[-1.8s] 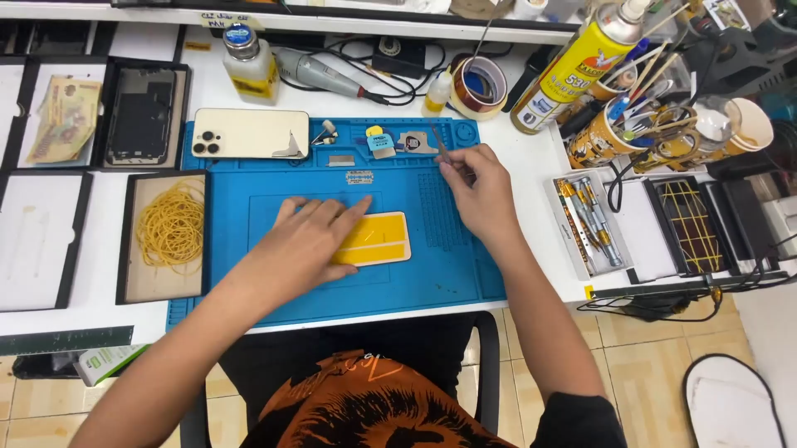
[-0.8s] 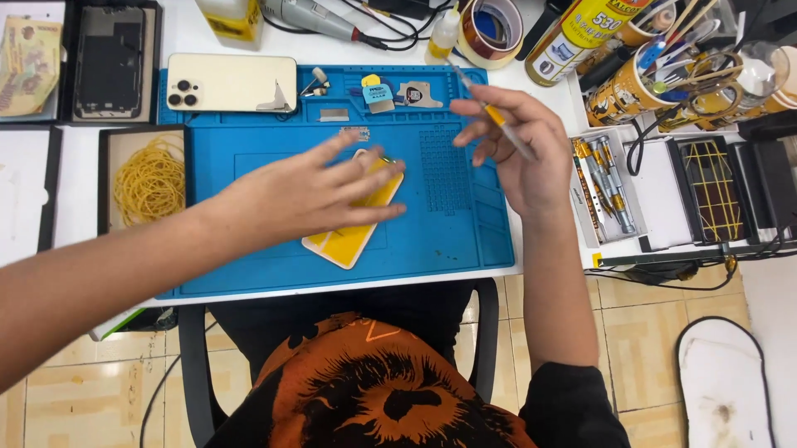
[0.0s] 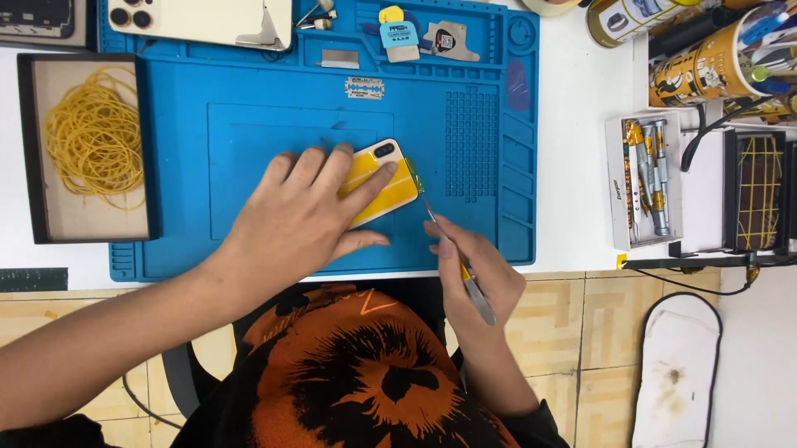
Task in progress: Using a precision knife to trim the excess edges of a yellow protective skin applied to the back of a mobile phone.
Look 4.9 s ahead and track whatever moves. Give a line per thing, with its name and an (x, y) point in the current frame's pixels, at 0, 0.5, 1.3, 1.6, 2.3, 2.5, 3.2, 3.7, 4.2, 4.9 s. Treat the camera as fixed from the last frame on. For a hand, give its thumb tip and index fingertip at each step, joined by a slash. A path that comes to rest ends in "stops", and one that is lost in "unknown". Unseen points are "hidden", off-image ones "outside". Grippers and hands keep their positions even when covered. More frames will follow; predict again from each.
metal precision knife with yellow band: (461, 264) (456, 230) (440, 217) (434, 224) (440, 244) (442, 249) (454, 260) (443, 176) (435, 175) (453, 182)
small scrap of yellow film: (416, 178) (416, 178) (416, 178) (416, 178) (416, 178) (416, 178) (416, 178) hidden hidden (429, 151)
left hand: (388, 242)/(387, 161) (390, 227)/(392, 147) (378, 212)/(386, 152) (379, 211)/(388, 155) (380, 213)/(387, 156) (381, 211)/(388, 156) (379, 214)/(387, 157) (374, 222)/(382, 170) (373, 220)/(376, 166) (375, 220)/(394, 181)
right hand: (441, 239)/(438, 220) (436, 200)/(429, 183) (415, 192)/(410, 171) (413, 198)/(409, 177) (421, 217)/(415, 196) (422, 222)/(418, 202) (431, 237)/(428, 221) (401, 173)/(408, 136) (404, 161)/(406, 141) (415, 187)/(430, 130)

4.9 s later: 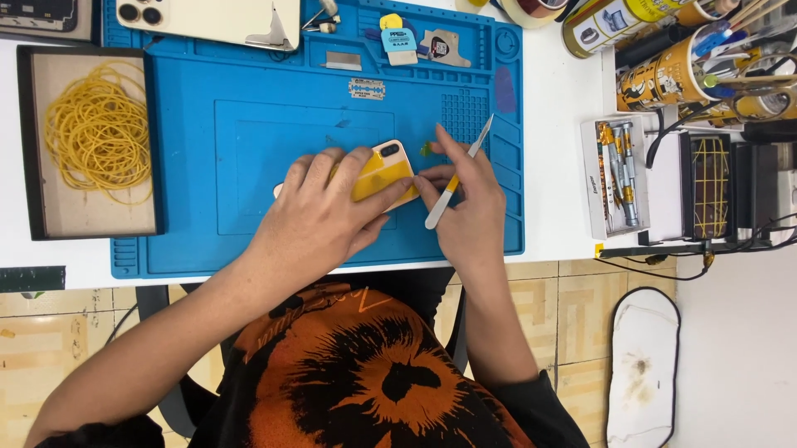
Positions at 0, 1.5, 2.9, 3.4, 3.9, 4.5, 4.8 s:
phone with yellow film on its back: (359, 183) (360, 181) (347, 197) stops
metal precision knife with yellow band: (457, 174) (471, 187) (464, 200) (449, 267) (439, 289) (435, 291) (429, 296)
small scrap of yellow film: (427, 149) (451, 164) (433, 176) (415, 260) (418, 299) (401, 300) (386, 308)
left hand: (385, 211)/(405, 173) (392, 212)/(425, 177) (308, 268)/(297, 234) (357, 327)/(317, 282) (399, 308)/(394, 273) (385, 302)/(384, 272) (377, 304)/(373, 291)
right hand: (421, 180)/(437, 127) (449, 178)/(470, 138) (444, 188)/(451, 151) (406, 264)/(415, 225) (393, 286)/(407, 259) (389, 290)/(398, 262) (385, 294)/(390, 267)

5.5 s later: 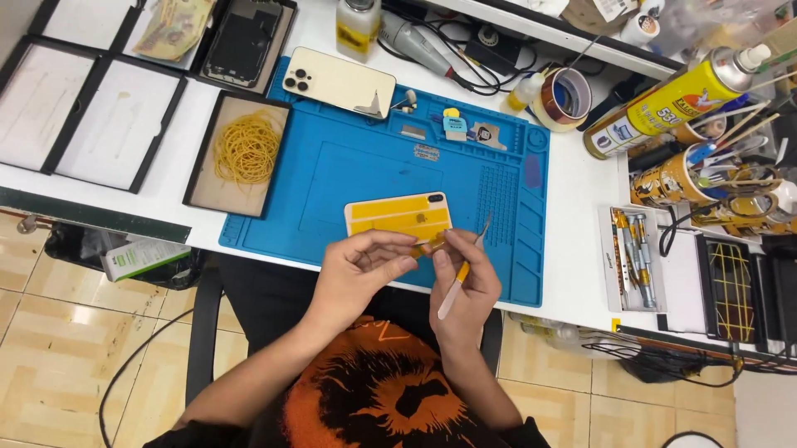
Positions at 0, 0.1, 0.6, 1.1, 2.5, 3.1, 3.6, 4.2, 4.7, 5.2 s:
phone with yellow film on its back: (398, 219) (398, 219) (398, 219) (398, 219) (398, 219) (398, 219) (398, 219) (398, 219) (398, 219) (415, 221)
metal precision knife with yellow band: (463, 269) (460, 268) (459, 271) (447, 266) (451, 271) (455, 281) (520, 277) (532, 276) (539, 266) (568, 280)
small scrap of yellow film: (426, 246) (427, 243) (417, 249) (411, 244) (420, 267) (427, 281) hidden hidden hidden hidden
left hand: (416, 258)/(416, 237) (416, 253)/(415, 239) (404, 260)/(406, 238) (400, 244)/(398, 233) (419, 271)/(420, 262) (425, 289)/(428, 281) (294, 299)/(306, 301) (104, 240)/(103, 243) (175, 282)/(139, 312) (437, 254)/(455, 184)
right hand: (441, 252)/(447, 234) (439, 250)/(446, 232) (436, 254)/(442, 235) (420, 250)/(425, 234) (424, 266)/(420, 243) (426, 285)/(423, 255) (518, 256)/(511, 223) (533, 250)/(542, 220) (526, 245)/(550, 214) (567, 248)/(556, 223)

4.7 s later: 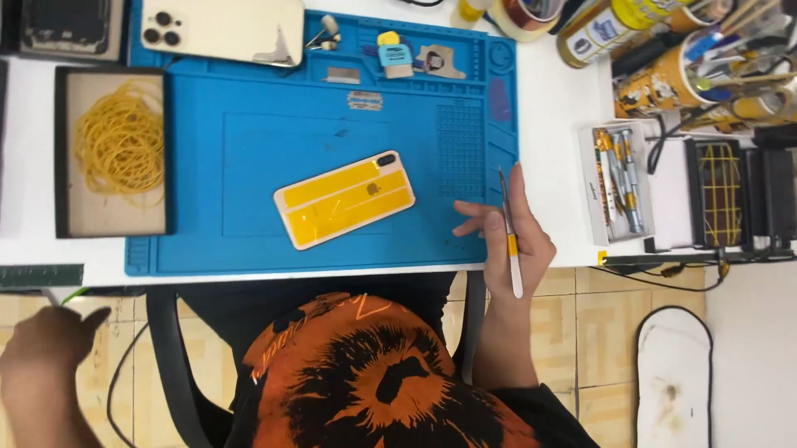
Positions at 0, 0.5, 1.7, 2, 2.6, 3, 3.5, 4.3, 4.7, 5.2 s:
phone with yellow film on its back: (345, 199) (360, 193) (373, 181) (380, 188) stops
metal precision knife with yellow band: (511, 236) (546, 245) (565, 262) (718, 284) (667, 240) (513, 240) (417, 163) (399, 168) (398, 175) (406, 193)
left hand: (108, 306)/(77, 348) (386, 244)/(388, 155) (445, 165)/(394, 133) (447, 170)/(392, 126) (416, 242)/(406, 179) (355, 176)/(365, 150) (347, 169)/(360, 126) (356, 175)/(359, 126) stops
right hand: (492, 212)/(518, 168) (543, 209)/(527, 174) (573, 250)/(521, 205) (740, 254)/(701, 230) (655, 214)/(665, 197) (486, 207)/(484, 192) (395, 133)/(388, 128) (381, 141)/(374, 130) (381, 149)/(373, 140) (386, 166)/(382, 158)

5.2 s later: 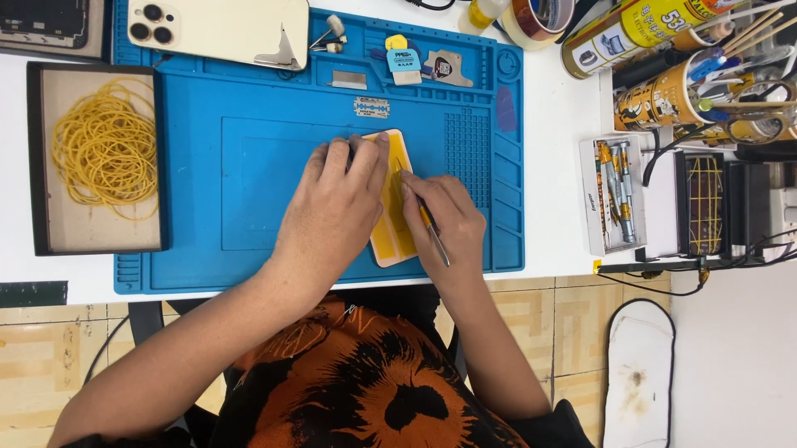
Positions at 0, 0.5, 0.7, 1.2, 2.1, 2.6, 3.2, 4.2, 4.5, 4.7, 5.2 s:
phone with yellow film on its back: (390, 199) (392, 199) (391, 199) (394, 199) (398, 198) (399, 199) (396, 200) (368, 190) stops
metal precision knife with yellow band: (423, 215) (432, 238) (434, 251) (446, 280) (456, 309) (457, 312) (462, 317) (397, 184) (393, 187) (393, 188) (394, 198)
left hand: (372, 192)/(379, 147) (372, 193)/(379, 149) (373, 191)/(380, 148) (370, 193)/(381, 148) (368, 192)/(382, 150) (366, 192)/(380, 151) (364, 194)/(377, 151) (351, 186)/(353, 141) (352, 189)/(354, 144) stops
right hand: (404, 187)/(400, 179) (412, 210)/(407, 201) (415, 222)/(410, 214) (426, 252)/(419, 241) (433, 281)/(427, 268) (435, 284)/(429, 272) (438, 285)/(433, 276) (373, 157)/(363, 145) (370, 159)/(360, 149) (369, 159)/(360, 147) (372, 169)/(363, 158)

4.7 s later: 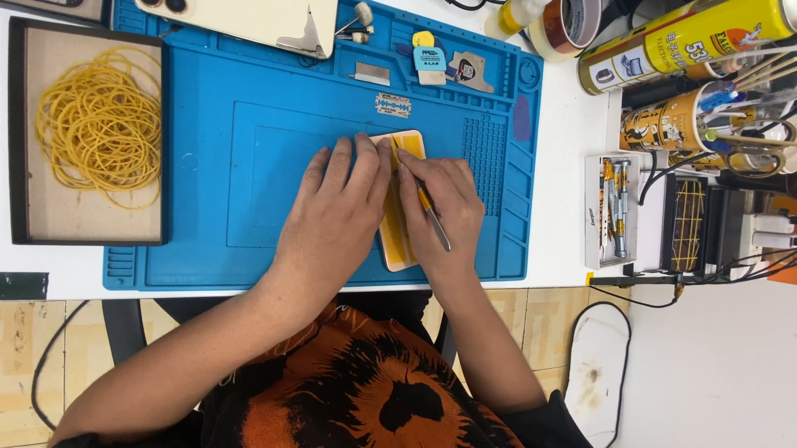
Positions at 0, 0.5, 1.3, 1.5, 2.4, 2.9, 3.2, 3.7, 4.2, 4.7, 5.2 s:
phone with yellow film on its back: (397, 202) (400, 204) (406, 207) (407, 207) (415, 209) (418, 213) (420, 216) (428, 227) (416, 223) stops
metal precision knife with yellow band: (423, 198) (423, 208) (436, 256) (439, 266) (458, 325) (462, 339) (464, 343) (488, 316) (453, 241) (450, 233) (449, 234)
left hand: (378, 196)/(383, 149) (377, 199)/(385, 150) (376, 199)/(386, 152) (374, 199)/(386, 154) (375, 199)/(389, 158) (374, 203)/(388, 163) (375, 205)/(391, 164) (388, 206)/(397, 146) (352, 200)/(367, 173) (354, 205)/(376, 174) (355, 207)/(378, 178)
right hand: (400, 166)/(394, 153) (403, 177)/(395, 165) (416, 225)/(409, 216) (420, 237)/(413, 227) (437, 294)/(431, 284) (440, 307)/(435, 295) (443, 310)/(436, 300) (462, 283)/(462, 263) (433, 207)/(429, 190) (429, 199)/(429, 181) (430, 199)/(429, 183)

